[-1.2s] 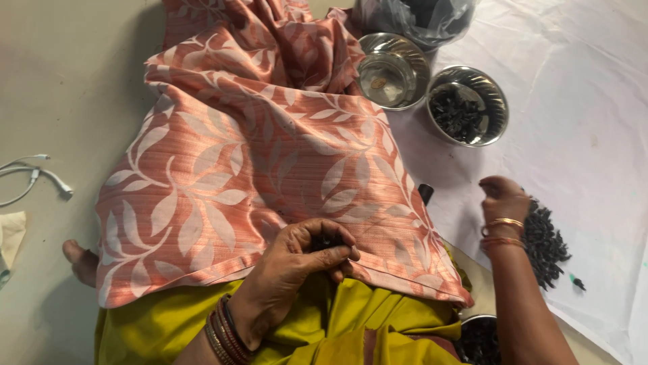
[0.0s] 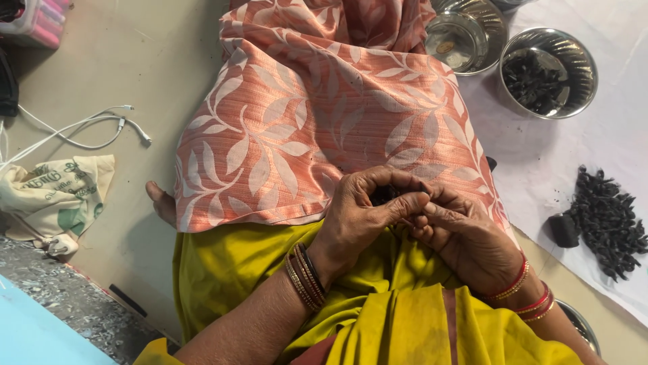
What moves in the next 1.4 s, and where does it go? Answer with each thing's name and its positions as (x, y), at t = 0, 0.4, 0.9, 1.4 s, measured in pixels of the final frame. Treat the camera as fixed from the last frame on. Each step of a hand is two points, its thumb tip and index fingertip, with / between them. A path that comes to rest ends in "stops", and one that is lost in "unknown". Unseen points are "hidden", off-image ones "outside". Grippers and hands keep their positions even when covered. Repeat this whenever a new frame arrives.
right hand: (435, 203)/(421, 194) (441, 194)/(410, 179) (434, 199)/(421, 147) (464, 189)/(449, 188)

